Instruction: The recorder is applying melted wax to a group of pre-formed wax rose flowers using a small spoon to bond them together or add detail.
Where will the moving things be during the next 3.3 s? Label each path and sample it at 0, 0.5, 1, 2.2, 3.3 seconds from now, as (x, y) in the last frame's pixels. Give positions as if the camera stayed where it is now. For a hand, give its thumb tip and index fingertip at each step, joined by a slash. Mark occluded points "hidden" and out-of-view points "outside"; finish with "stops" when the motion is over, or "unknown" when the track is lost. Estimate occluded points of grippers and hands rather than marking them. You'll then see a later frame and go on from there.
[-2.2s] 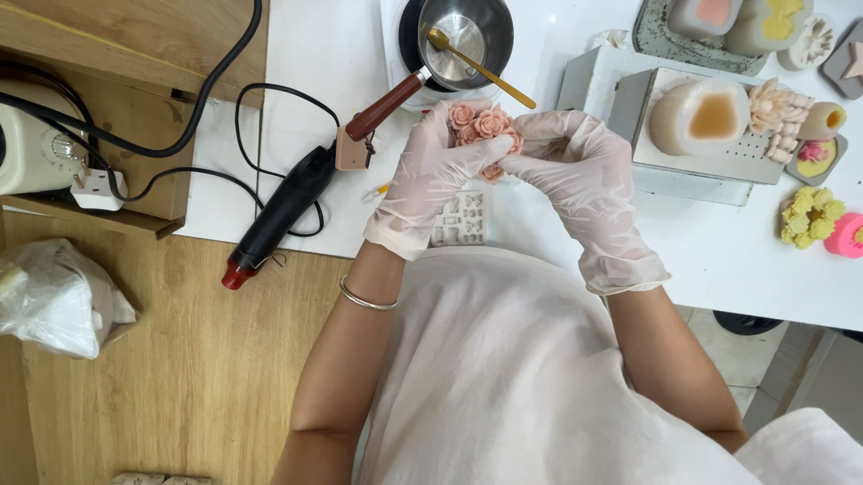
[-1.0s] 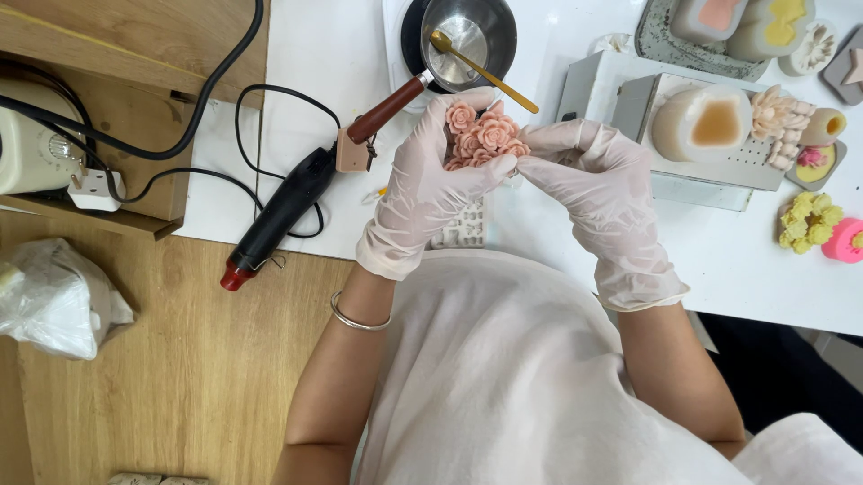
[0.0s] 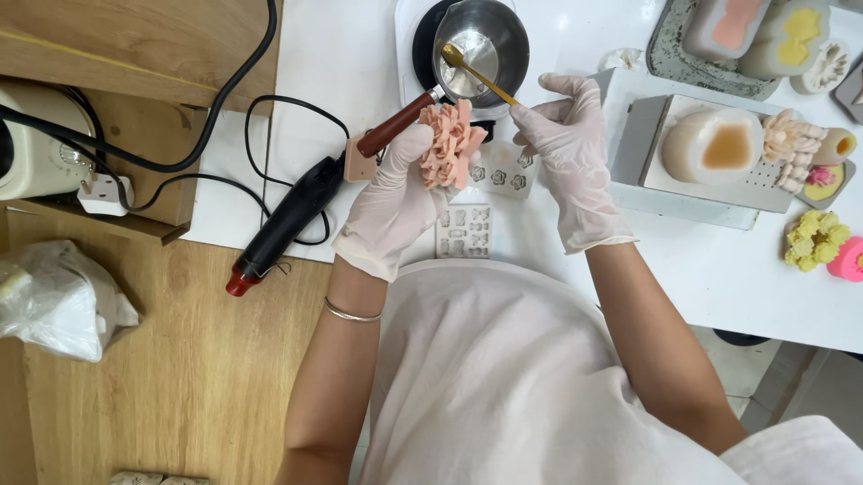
pink wax rose cluster on star base: (449, 144) (413, 145) (428, 153) (462, 102) (486, 137)
long gold spoon: (487, 81) (507, 50) (519, 81) (656, 113) (699, 116)
left hand: (423, 135)/(453, 110) (423, 147)/(389, 99) (440, 152)/(438, 128) (460, 103)/(475, 61) (522, 172)/(482, 62)
right hand: (515, 107)/(547, 86) (525, 53)/(517, 39) (544, 73)/(526, 74) (738, 109)/(682, 120) (792, 106)/(746, 131)

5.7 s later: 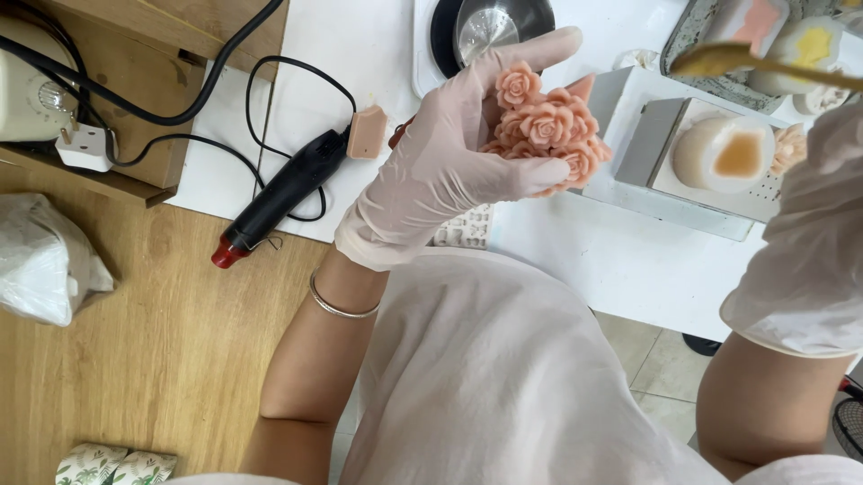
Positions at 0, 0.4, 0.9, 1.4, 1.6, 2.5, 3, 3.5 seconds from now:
pink wax rose cluster on star base: (547, 127) (489, 139) (466, 151) (474, 165) (474, 163) (499, 87) (538, 86) (549, 90)
long gold spoon: (802, 71) (601, 57) (573, 64) (578, 67) (569, 66) (739, 62) (780, 94) (793, 93)
small steel saucepan with wooden handle: (504, 27) (504, 27) (514, 38) (520, 48) (522, 45) (503, 32) stops
left hand: (563, 172)/(562, 49) (506, 173)/(497, 72) (482, 167)/(468, 98) (489, 183)/(471, 117) (490, 180)/(472, 114) (488, 83)/(510, 43) (527, 79)/(553, 44) (539, 85)/(566, 52)
right hand: outside/(844, 125) (659, 39)/(622, 45) (603, 51)/(582, 58) (614, 50)/(592, 56) (609, 42)/(582, 53) (849, 65)/(769, 82) outside/(801, 121) outside/(804, 130)

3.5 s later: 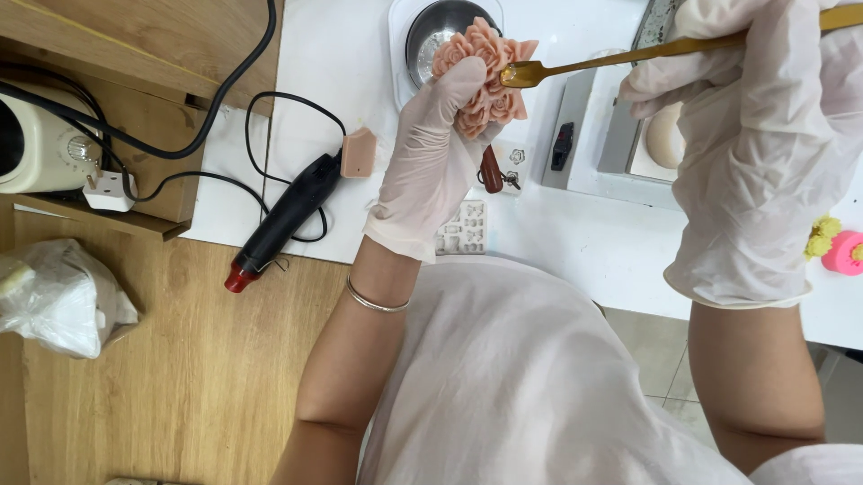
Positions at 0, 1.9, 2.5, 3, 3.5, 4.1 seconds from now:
pink wax rose cluster on star base: (484, 77) (488, 92) (485, 89) (448, 92) (440, 91) (388, 85)
long gold spoon: (688, 46) hidden hidden hidden (756, 40) (500, 28)
left hand: (468, 72)/(497, 43) (484, 92)/(502, 52) (481, 103)/(499, 40) (446, 124)/(483, 42) (426, 135)/(456, 72) (389, 116)/(408, 41)

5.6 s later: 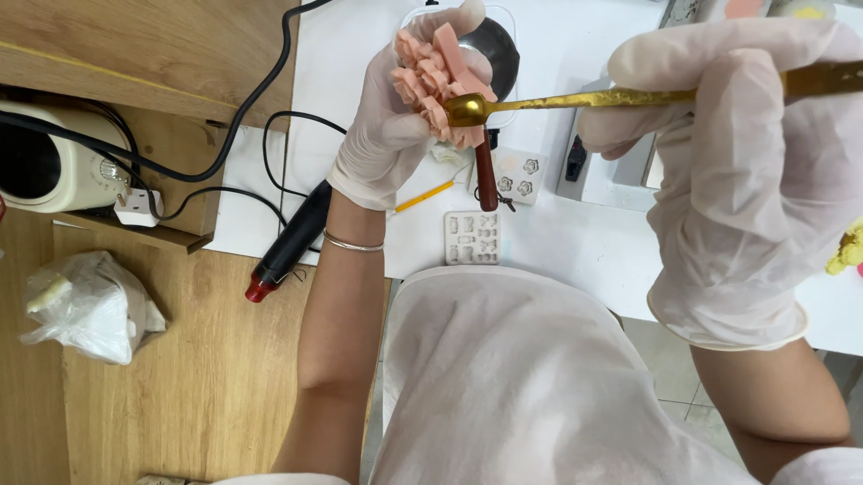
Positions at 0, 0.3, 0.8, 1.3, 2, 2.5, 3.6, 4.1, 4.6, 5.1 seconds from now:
pink wax rose cluster on star base: (441, 84) (442, 89) (439, 89) (433, 92) (415, 102) (453, 129) (568, 211) (734, 280) (783, 293) (791, 285)
long gold spoon: (641, 97) (623, 143) (622, 169) (612, 14) (520, 78) (512, 81) stops
left hand: (454, 134)/(465, 26) (451, 135)/(465, 29) (448, 139)/(461, 28) (437, 125)/(439, 44) (435, 125)/(436, 65) (475, 90)/(480, 116) (561, 146)/(573, 183) (671, 175)/(692, 216) (715, 234)/(735, 236) (732, 241)/(739, 244)
right hand: outside/(746, 129) (687, 137)/(640, 134) (658, 175)/(625, 147) outside/(813, 41) (541, 65)/(527, 66) (609, 96)/(632, 68) (590, 177)/(588, 173) (784, 264)/(744, 256) (778, 301)/(750, 271) (779, 282)/(759, 268)

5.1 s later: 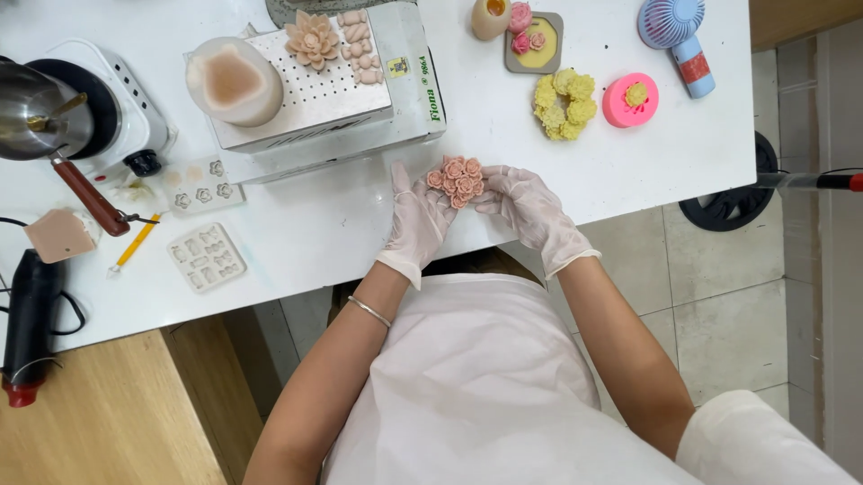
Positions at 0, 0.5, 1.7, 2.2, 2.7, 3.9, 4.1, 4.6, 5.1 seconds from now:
pink wax rose cluster on star base: (457, 181) (465, 168) (474, 156) (474, 156) (474, 156) (474, 156) (474, 156) (476, 170) (475, 171)
small single peach wax rose: (537, 42) (537, 42) (537, 42) (515, 91) (489, 149) hidden hidden hidden hidden
left hand: (394, 162)/(447, 160) (398, 168)/(447, 177) (411, 164)/(442, 180) (379, 228)/(406, 225) (457, 199)/(439, 175) (435, 148)/(435, 150) (473, 190)/(437, 155) (480, 195)/(438, 172) (469, 173)/(440, 172)
right hand: (491, 180)/(477, 174) (489, 151)/(473, 156) (520, 135)/(519, 136) (527, 62)/(535, 35) (487, 162)/(491, 144) (512, 172)/(504, 143) (503, 169)/(500, 145) (504, 178)/(499, 174) (500, 182)/(494, 179)

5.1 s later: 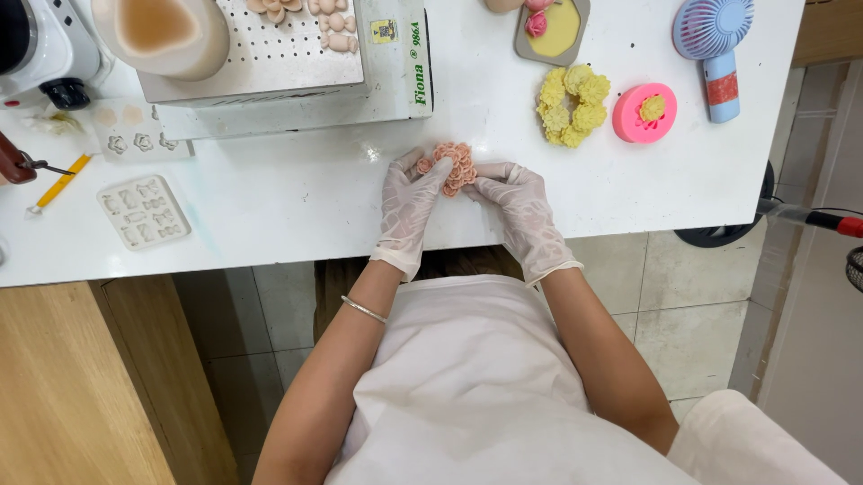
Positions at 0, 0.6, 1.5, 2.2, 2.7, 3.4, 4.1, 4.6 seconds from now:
pink wax rose cluster on star base: (450, 166) (448, 166) (350, 170) (61, 204) outside outside outside outside
left hand: (448, 162)/(419, 151) (459, 184)/(423, 132) (401, 186)/(365, 119) (186, 204)/(170, 137) outside outside outside outside
right hand: (480, 178)/(474, 172) (485, 198)/(486, 186) (436, 210)/(438, 196) (264, 221)/(257, 206) (70, 214)/(54, 202) outside outside outside

